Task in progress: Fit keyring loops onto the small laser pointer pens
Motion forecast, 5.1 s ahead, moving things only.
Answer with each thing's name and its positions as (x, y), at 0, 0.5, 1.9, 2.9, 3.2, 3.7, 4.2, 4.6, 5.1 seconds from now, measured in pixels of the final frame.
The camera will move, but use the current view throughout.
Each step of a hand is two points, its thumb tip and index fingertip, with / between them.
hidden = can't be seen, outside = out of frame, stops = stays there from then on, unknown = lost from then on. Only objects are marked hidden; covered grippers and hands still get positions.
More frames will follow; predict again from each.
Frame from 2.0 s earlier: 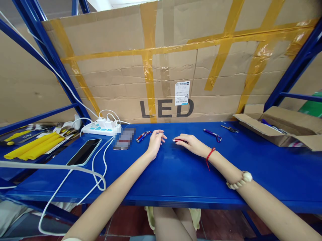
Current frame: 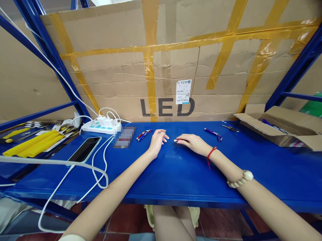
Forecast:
left hand: (164, 132)/(166, 131) (164, 132)/(166, 131) (164, 133)/(166, 132) (164, 133)/(167, 132) (165, 133)/(167, 132) (165, 134)/(167, 132) (156, 128)/(167, 126) (158, 128)/(169, 127) (159, 128)/(171, 128)

